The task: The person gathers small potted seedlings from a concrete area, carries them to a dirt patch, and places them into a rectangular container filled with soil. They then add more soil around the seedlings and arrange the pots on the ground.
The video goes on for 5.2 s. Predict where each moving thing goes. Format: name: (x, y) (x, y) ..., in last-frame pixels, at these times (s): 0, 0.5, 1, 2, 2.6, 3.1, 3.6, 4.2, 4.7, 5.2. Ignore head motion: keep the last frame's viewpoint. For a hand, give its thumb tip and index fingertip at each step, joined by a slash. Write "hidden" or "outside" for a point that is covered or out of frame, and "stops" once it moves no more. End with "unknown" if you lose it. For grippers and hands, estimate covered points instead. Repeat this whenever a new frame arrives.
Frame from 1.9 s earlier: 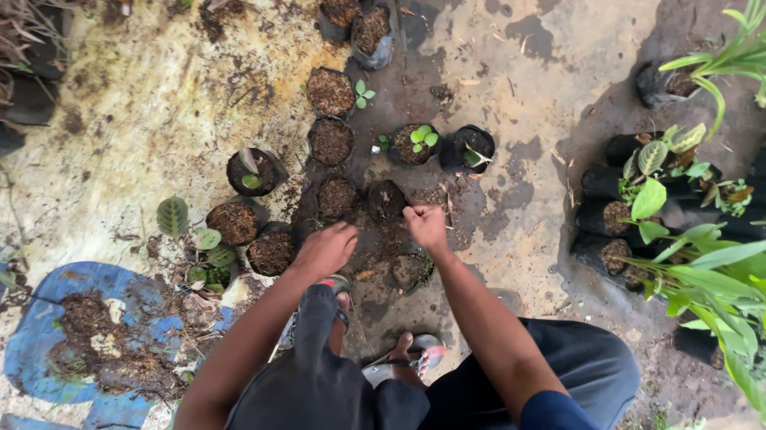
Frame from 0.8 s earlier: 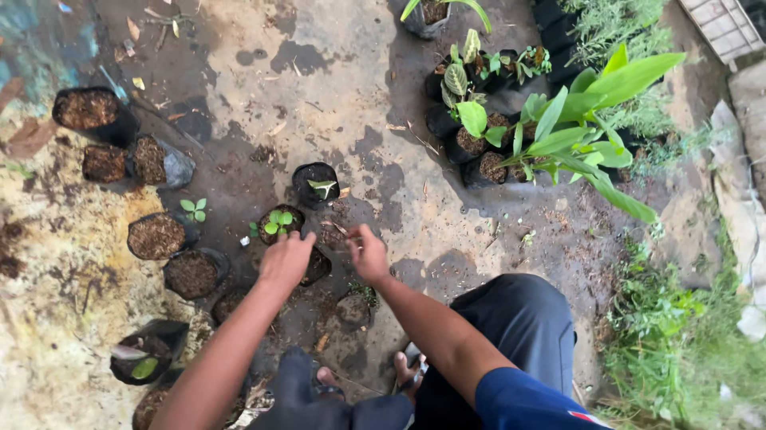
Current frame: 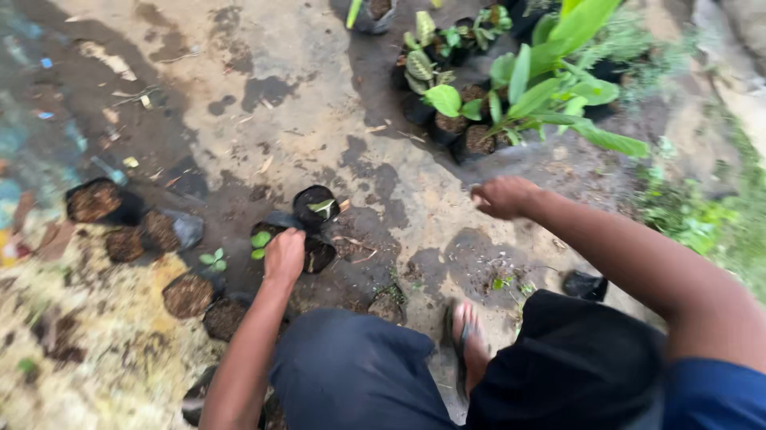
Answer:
black polybag of dark soil with a tiny stem: (316, 254) (331, 218) (331, 218) (315, 190) (329, 168) (354, 139) (356, 139) (361, 139) (370, 130) (370, 132)
black polybag with a round-leaved green seedling: (272, 235) (285, 203) (285, 203) hidden (272, 148) (305, 127) (309, 130) (317, 130) (327, 121) (325, 123)
left hand: (301, 235)/(304, 235) (303, 164)/(296, 160) (331, 191)/(331, 172) (338, 151)/(333, 142) (347, 126)/(344, 123) (370, 100)/(367, 99) (368, 105)/(364, 104) (370, 103)/(366, 103) (373, 94)/(373, 96) (373, 97)/(371, 101)
right hand: (477, 209)/(476, 198) (487, 191)/(485, 185) (446, 194)/(438, 191) (489, 119)/(481, 122) (516, 93)/(507, 94) (474, 125)/(454, 124) (472, 124)/(458, 133) (464, 128)/(451, 136) stops

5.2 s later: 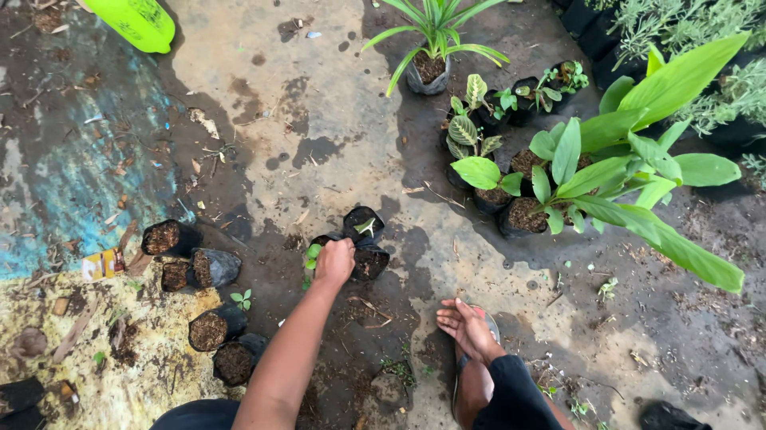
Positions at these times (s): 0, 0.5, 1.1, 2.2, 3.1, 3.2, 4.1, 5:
right hand: (457, 296)/(441, 299) (460, 296)/(445, 300) (460, 295)/(443, 299) (460, 295)/(443, 299) (456, 296)/(442, 308) (458, 296)/(443, 308) (463, 295)/(443, 302) (534, 226)/(526, 229)

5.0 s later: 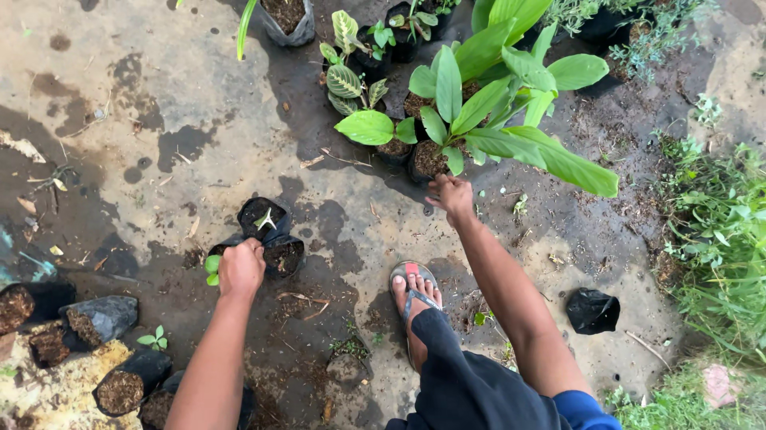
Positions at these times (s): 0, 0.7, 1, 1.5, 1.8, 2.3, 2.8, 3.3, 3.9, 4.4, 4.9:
right hand: (435, 166)/(429, 171) (442, 169)/(433, 179) (459, 165)/(449, 169) (442, 175)/(458, 161) (434, 178)/(457, 170) (440, 184)/(440, 170) (431, 182)/(440, 166) (428, 189)/(437, 168) (417, 198)/(440, 174) (426, 196)/(432, 182) (427, 192)/(422, 185)

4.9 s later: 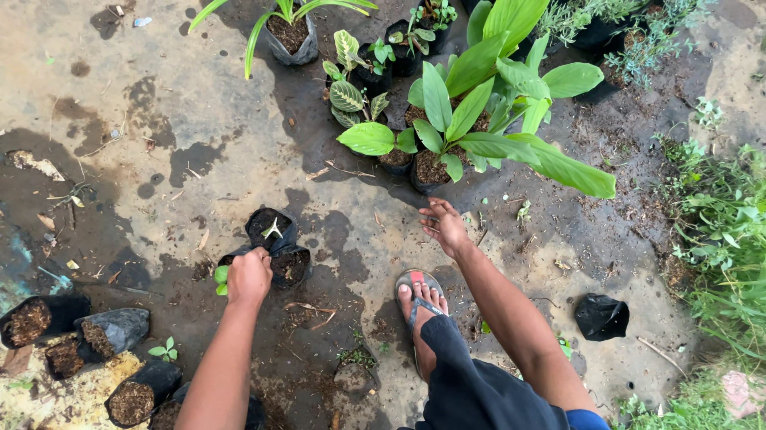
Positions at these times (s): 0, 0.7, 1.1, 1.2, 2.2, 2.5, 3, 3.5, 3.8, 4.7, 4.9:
right hand: (430, 198)/(424, 192) (430, 190)/(417, 192) (433, 190)/(418, 196) (435, 190)/(417, 196) (433, 188)/(417, 193) (435, 184)/(425, 185) (447, 178)/(433, 183) (444, 181)/(431, 184) (432, 183)/(430, 188) (439, 176)/(450, 164) (442, 171)/(458, 160)

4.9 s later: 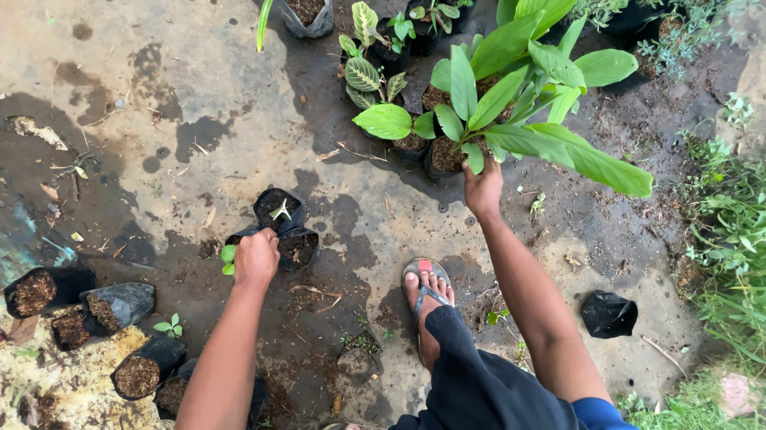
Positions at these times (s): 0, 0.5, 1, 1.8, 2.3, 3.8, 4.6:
right hand: (464, 160)/(481, 149) (453, 199)/(454, 191) (446, 206)/(446, 197) (448, 206)/(447, 204) (442, 208)/(442, 203) (446, 190)/(457, 200) (454, 181)/(459, 183)

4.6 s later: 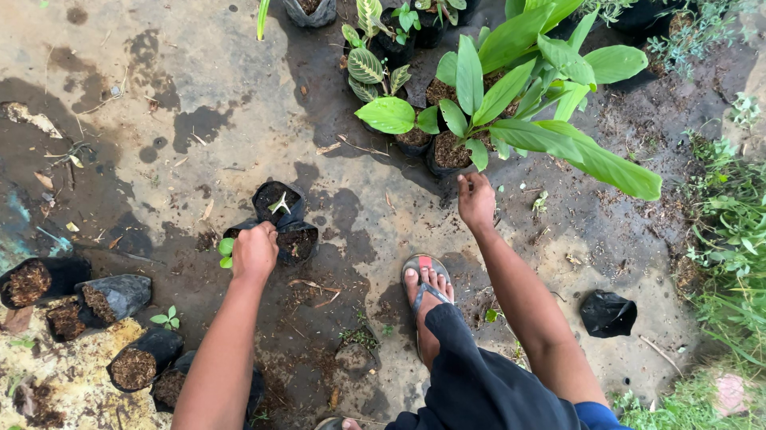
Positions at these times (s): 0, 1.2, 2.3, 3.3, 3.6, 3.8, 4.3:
right hand: (457, 176)/(461, 178) (451, 176)/(457, 176) (461, 164)/(475, 152) (434, 172)/(444, 151) (426, 166)/(432, 147) (430, 161)/(437, 149) (412, 185)/(406, 175)

